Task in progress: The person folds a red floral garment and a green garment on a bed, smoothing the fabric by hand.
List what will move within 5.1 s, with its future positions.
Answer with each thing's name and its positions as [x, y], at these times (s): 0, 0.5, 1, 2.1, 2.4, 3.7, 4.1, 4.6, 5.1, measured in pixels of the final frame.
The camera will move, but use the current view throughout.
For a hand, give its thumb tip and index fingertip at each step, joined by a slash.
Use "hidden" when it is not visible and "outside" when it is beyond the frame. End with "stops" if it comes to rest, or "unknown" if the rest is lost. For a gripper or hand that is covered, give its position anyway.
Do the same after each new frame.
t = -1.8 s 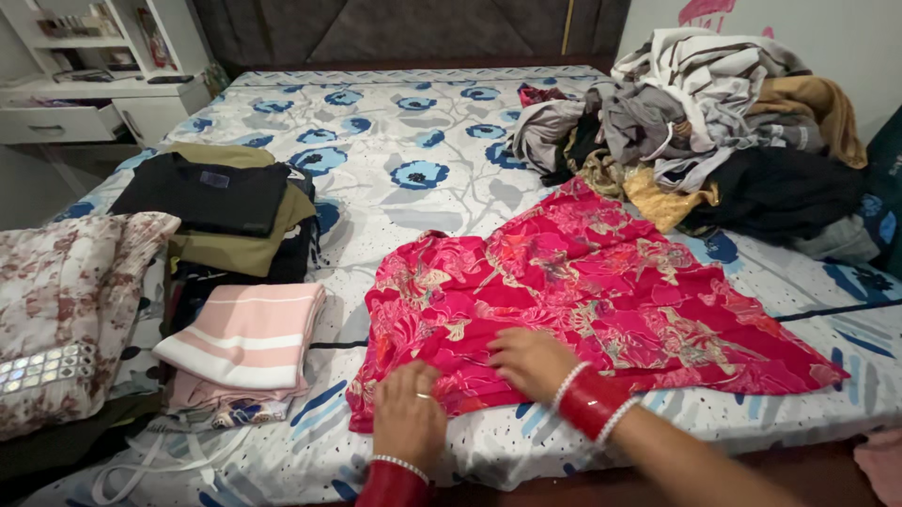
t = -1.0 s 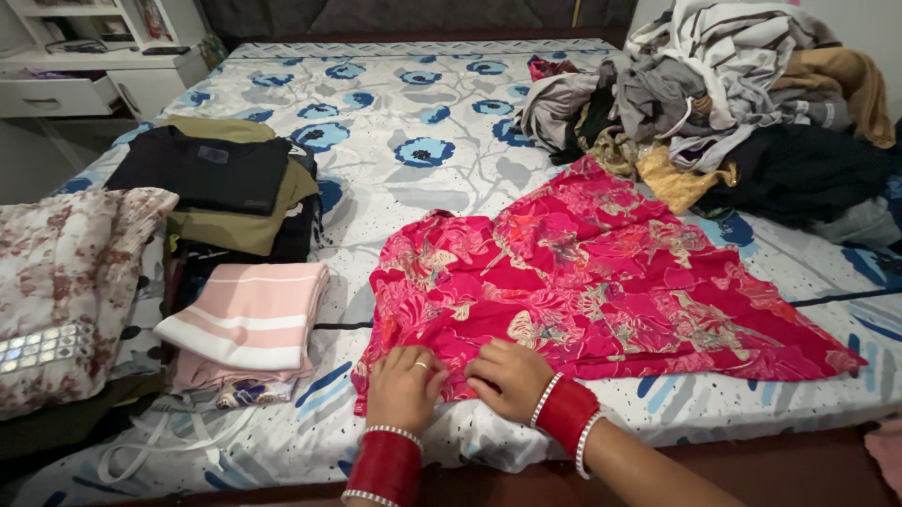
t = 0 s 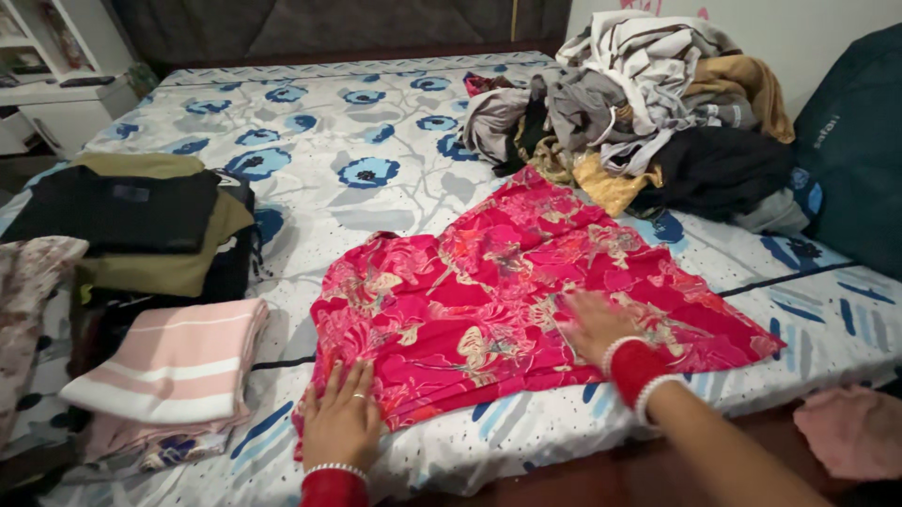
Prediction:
red floral garment: [514, 300] [515, 297] [521, 296] [534, 302] [519, 308] [515, 321] [523, 314] stops
left hand: [371, 404]/[367, 360] [450, 349]/[436, 314] [467, 347]/[442, 313] [404, 426]/[405, 371] [345, 417]/[375, 377] [329, 322]/[320, 314] [313, 308]/[313, 314] [314, 307]/[312, 317] [309, 316]/[291, 302]
right hand: [556, 322]/[566, 292] [582, 328]/[587, 295] [573, 349]/[561, 312] [691, 387]/[672, 332] [709, 374]/[672, 329] [466, 355]/[460, 314] stops

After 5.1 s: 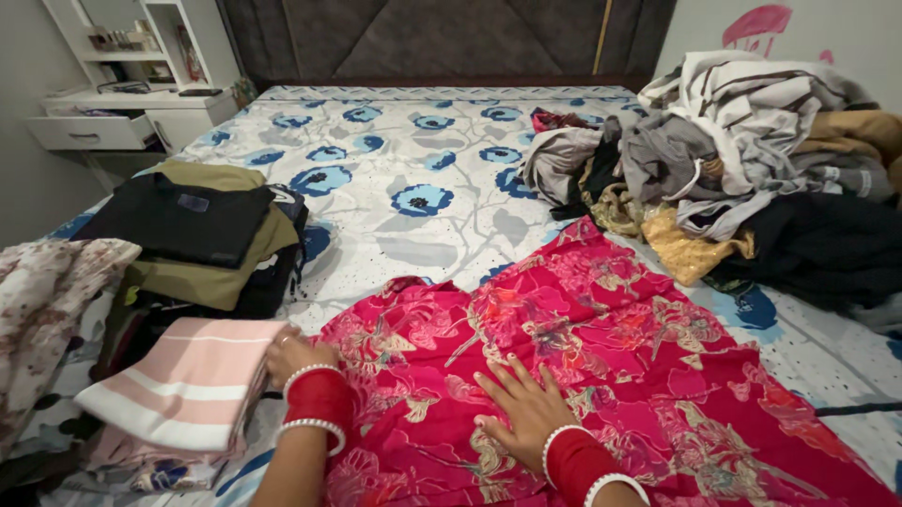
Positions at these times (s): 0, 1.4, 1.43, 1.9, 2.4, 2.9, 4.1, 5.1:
red floral garment: [557, 383] [549, 361] [548, 362] [538, 364] [548, 353] [544, 369] [561, 429] [553, 431]
left hand: [325, 348]/[309, 331] [469, 340]/[417, 307] [467, 334]/[414, 305] [455, 316]/[402, 290] [450, 313]/[415, 276] [440, 303]/[462, 286] [495, 398]/[481, 375] [505, 394]/[476, 353]
right hand: [481, 420]/[482, 372] [567, 285]/[570, 262] [568, 281]/[570, 258] [554, 260]/[534, 245] [593, 272]/[585, 259] [601, 303]/[590, 294] [691, 385]/[685, 363] [617, 333]/[637, 308]

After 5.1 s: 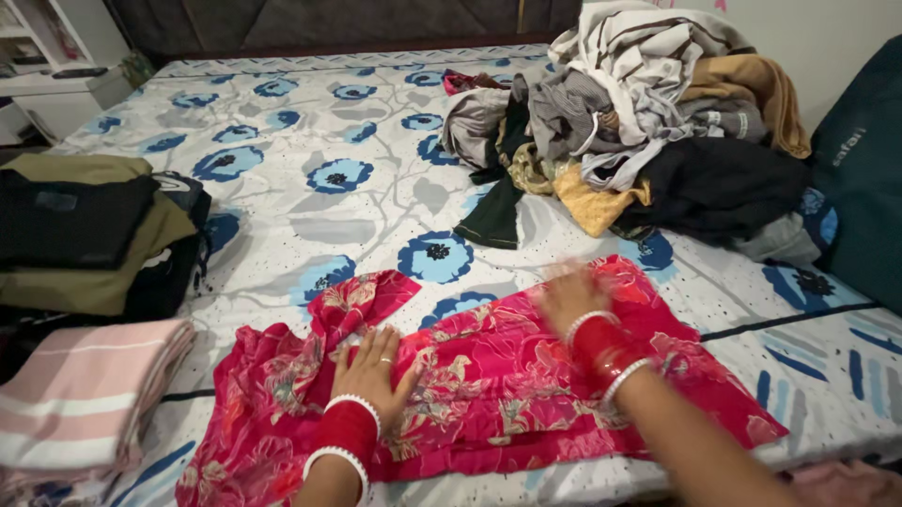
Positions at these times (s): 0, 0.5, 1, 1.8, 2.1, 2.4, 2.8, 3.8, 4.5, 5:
red floral garment: [472, 394] [476, 389] [470, 405] [502, 373] [491, 392] [476, 383] [471, 371] [501, 375] [514, 361] [456, 386]
left hand: [419, 365]/[393, 329] [416, 363]/[392, 326] [402, 357]/[389, 328] [348, 299]/[342, 287] [315, 358]/[306, 342] [295, 396]/[288, 402] [323, 382]/[280, 353] [251, 344]/[246, 350] [262, 342]/[258, 338] [255, 341]/[254, 341]
right hand: [531, 294]/[550, 268] [610, 335]/[639, 302] [450, 348]/[454, 316] [413, 366]/[421, 329] [407, 370]/[414, 332] [409, 395]/[385, 351] [443, 389]/[387, 345] [437, 410]/[389, 341] [422, 332]/[431, 327] [434, 316]/[438, 309]

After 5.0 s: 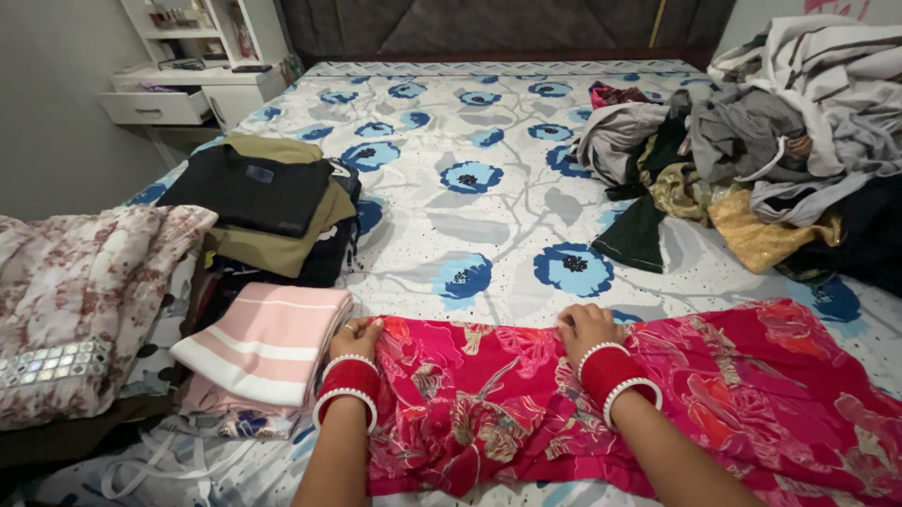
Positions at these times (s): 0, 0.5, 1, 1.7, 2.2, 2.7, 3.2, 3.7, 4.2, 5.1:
red floral garment: [575, 401] [639, 397] [637, 401] [587, 409] [589, 409] [611, 417] [599, 408] [605, 404] [607, 396] [558, 397]
left hand: [379, 324]/[376, 323] [374, 322]/[368, 323] [530, 354]/[504, 319] [529, 362]/[492, 317] [529, 363]/[497, 319] [530, 361]/[498, 316] [529, 360]/[494, 318] [529, 360]/[496, 318] [489, 386]/[471, 345] [395, 357]/[397, 343]
right hand: [561, 326]/[564, 320] [509, 364]/[505, 333] [515, 375]/[514, 344] [750, 296]/[775, 277] [769, 313]/[786, 299] [569, 371]/[569, 323] [706, 322]/[735, 303] [714, 366]/[735, 337] [757, 375]/[781, 347] [400, 504]/[390, 430]

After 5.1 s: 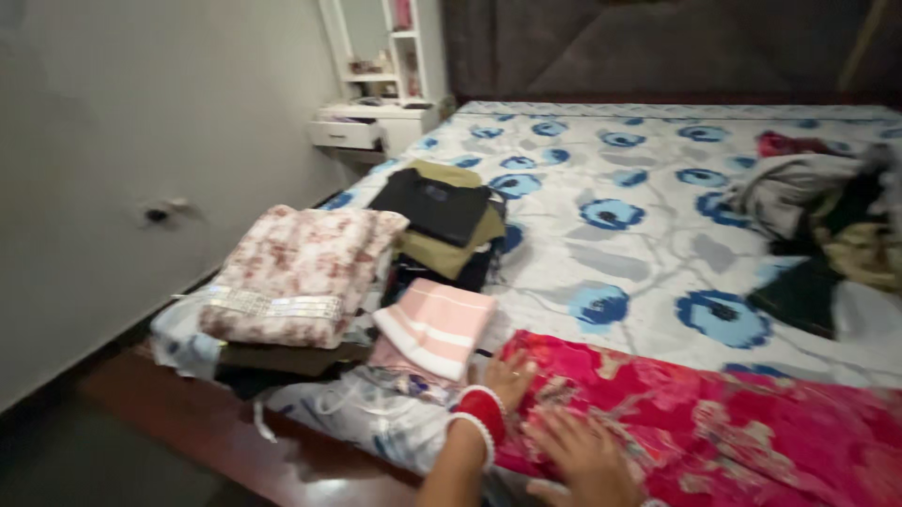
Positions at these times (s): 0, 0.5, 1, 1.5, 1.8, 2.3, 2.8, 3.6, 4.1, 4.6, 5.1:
red floral garment: [691, 437] [705, 440] [716, 461] [717, 451] [723, 454] [739, 454] [752, 459] [753, 456] [762, 456] [755, 456] [754, 456]
left hand: [524, 368]/[525, 357] [525, 352]/[537, 356] [537, 363]/[532, 353] [538, 387]/[537, 363] [535, 384]/[535, 362] [530, 373]/[539, 360] [531, 370]/[533, 357] [530, 366]/[526, 353] [536, 366]/[520, 333] stops
right hand: [530, 487]/[529, 420] [593, 390]/[595, 372] [657, 441]/[637, 398] [734, 449]/[724, 416] [751, 419]/[757, 416] [758, 464]/[775, 479] [770, 451]/[783, 469] [755, 459]/[772, 454] [824, 395]/[831, 382] [841, 418]/[853, 368] [853, 416]/[874, 390]

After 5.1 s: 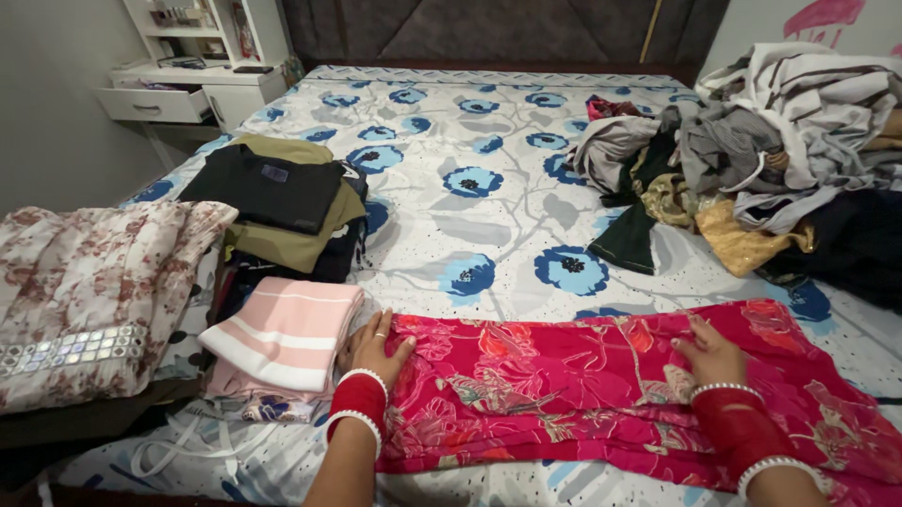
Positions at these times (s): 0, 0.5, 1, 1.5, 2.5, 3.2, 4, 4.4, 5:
red floral garment: [606, 390] [607, 393] [603, 383] [621, 397] [615, 398] [614, 389] [675, 390] [659, 388] [605, 390]
left hand: [413, 343]/[386, 310] [413, 343]/[388, 311] [393, 342]/[375, 308] [387, 376]/[346, 352] [390, 363]/[393, 352] [384, 397]/[358, 388] [586, 337]/[586, 338] [440, 367]/[432, 336] [346, 361]/[402, 339]
right hand: [674, 337]/[687, 313] [649, 344]/[660, 315] [443, 371]/[448, 336] [447, 373]/[460, 340] [436, 402]/[451, 356] [450, 374]/[454, 349] [530, 351]/[506, 348] [532, 342]/[513, 337] [405, 348]/[421, 324]

